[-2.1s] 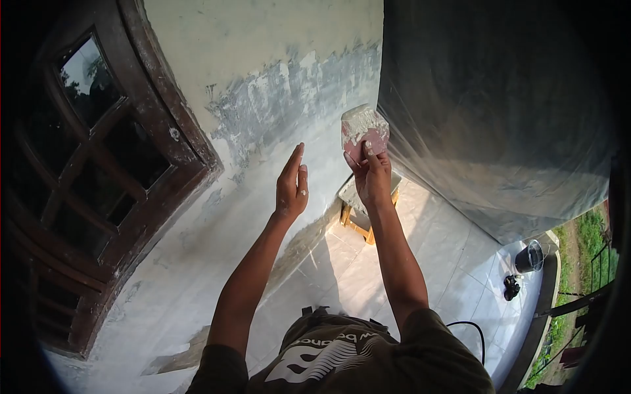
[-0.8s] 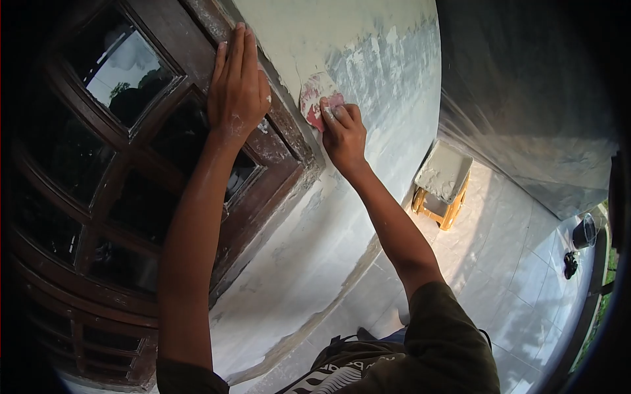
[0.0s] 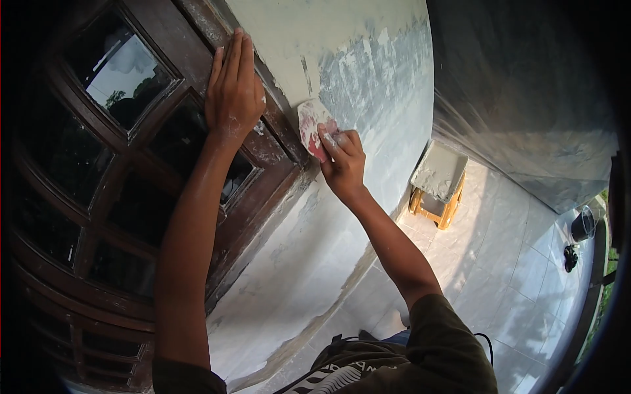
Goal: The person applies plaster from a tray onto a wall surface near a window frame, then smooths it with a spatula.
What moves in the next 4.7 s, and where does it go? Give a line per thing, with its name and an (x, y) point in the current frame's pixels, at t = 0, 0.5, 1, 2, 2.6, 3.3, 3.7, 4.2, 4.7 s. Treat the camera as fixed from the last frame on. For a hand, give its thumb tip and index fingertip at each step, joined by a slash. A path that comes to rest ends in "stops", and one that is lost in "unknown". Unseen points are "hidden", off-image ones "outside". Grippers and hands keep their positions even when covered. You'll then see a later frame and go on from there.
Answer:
red plastic plaster spatula: (315, 127) (316, 137) (311, 143) (314, 144) (319, 92) (297, 117) (303, 89) (296, 88) (292, 87)
right hand: (323, 146)/(316, 121) (323, 156)/(320, 132) (315, 163)/(316, 138) (311, 169)/(316, 145) (318, 114)/(320, 100) (298, 141)/(298, 127) (306, 119)/(306, 100) (301, 119)/(301, 99) (301, 117)/(302, 93)

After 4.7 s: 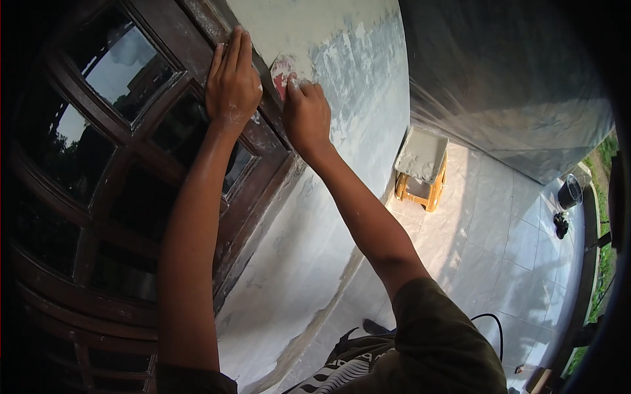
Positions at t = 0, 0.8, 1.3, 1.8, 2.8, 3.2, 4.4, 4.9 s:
red plastic plaster spatula: (285, 77) (295, 135) (295, 134) (298, 133) (292, 125) (288, 119) (305, 98) (307, 91)
right hand: (295, 105)/(294, 82) (298, 161)/(299, 137) (297, 161)/(296, 139) (297, 157)/(298, 135) (296, 153)/(292, 131) (294, 141)/(291, 124) (304, 129)/(302, 105) (303, 120)/(303, 99)

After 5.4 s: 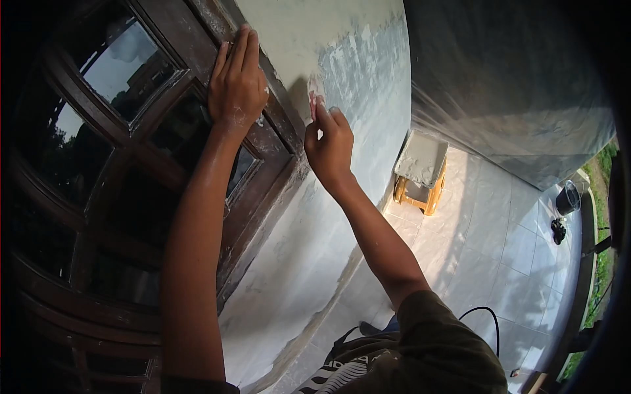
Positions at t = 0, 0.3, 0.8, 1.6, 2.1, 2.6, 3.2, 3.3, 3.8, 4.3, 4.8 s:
red plastic plaster spatula: (315, 98) (294, 127) (303, 123) (318, 95) (318, 96) (314, 96) (313, 88) (306, 111) (297, 70) (298, 67) (305, 69)
right hand: (312, 130)/(312, 108) (294, 154)/(293, 131) (302, 148)/(301, 126) (310, 122)/(312, 102) (306, 128)/(311, 107) (306, 127)/(311, 105) (309, 115)/(311, 97) (301, 140)/(302, 118) (300, 93)/(299, 77) (300, 96)/(299, 75) (306, 95)/(307, 76)

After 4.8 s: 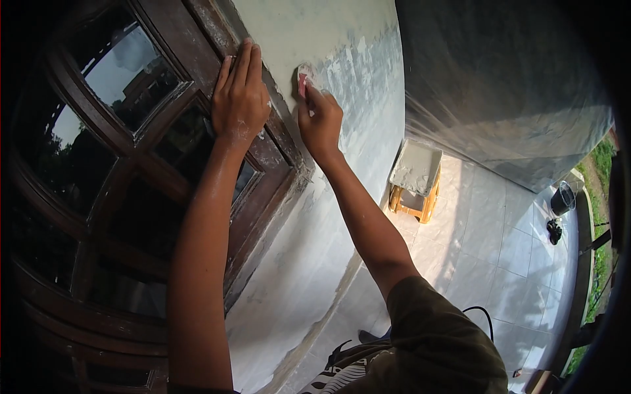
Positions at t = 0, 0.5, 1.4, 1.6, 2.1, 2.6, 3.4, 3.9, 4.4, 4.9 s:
red plastic plaster spatula: (305, 83) (310, 78) (320, 106) (295, 86) (307, 91) (310, 95) (291, 168) (279, 165) (348, 145) (317, 106)
right hand: (306, 108)/(307, 89) (309, 103)/(311, 83) (315, 134)/(318, 110) (296, 118)/(298, 95) (304, 119)/(306, 99) (310, 124)/(314, 105) (296, 181)/(298, 164) (286, 184)/(286, 169) (349, 162)/(351, 149) (316, 129)/(318, 112)

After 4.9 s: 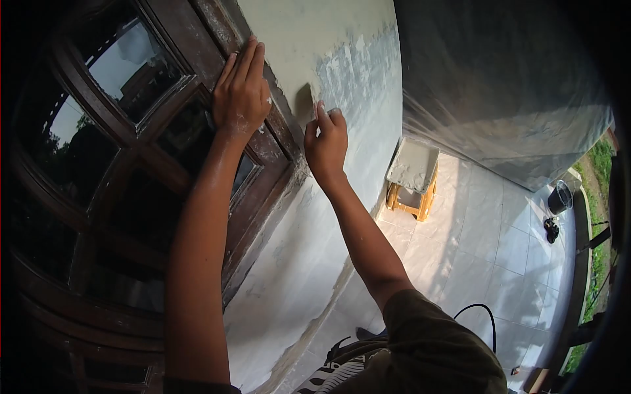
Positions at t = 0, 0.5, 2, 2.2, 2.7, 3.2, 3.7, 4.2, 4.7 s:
red plastic plaster spatula: (317, 101) (323, 105) (282, 169) (320, 104) (319, 108) (312, 126) (293, 140) (317, 89) (309, 131)
right hand: (315, 124)/(317, 107) (317, 127)/(319, 112) (289, 192)/(286, 165) (316, 133)/(315, 108) (314, 139)/(317, 112) (308, 156)/(310, 129) (286, 167)/(288, 142) (316, 116)/(317, 96) (307, 161)/(309, 134)

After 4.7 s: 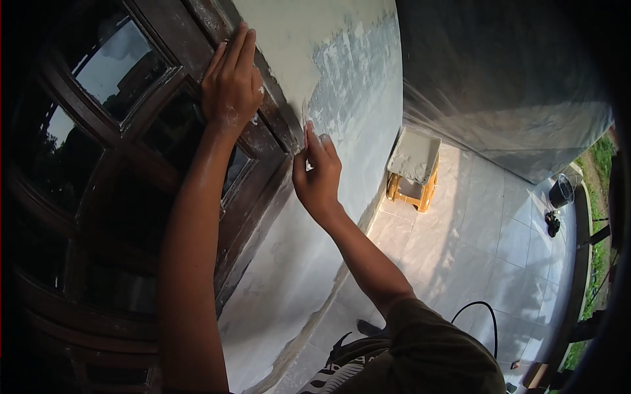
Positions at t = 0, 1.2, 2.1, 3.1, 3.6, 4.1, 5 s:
red plastic plaster spatula: (306, 122) (281, 141) (283, 137) (300, 89) (295, 126) (292, 161) (307, 75)
right hand: (303, 154)/(305, 124) (287, 174)/(285, 139) (280, 167)/(279, 136) (299, 126)/(299, 96) (294, 159)/(294, 127) (293, 186)/(293, 156) (306, 107)/(307, 79)

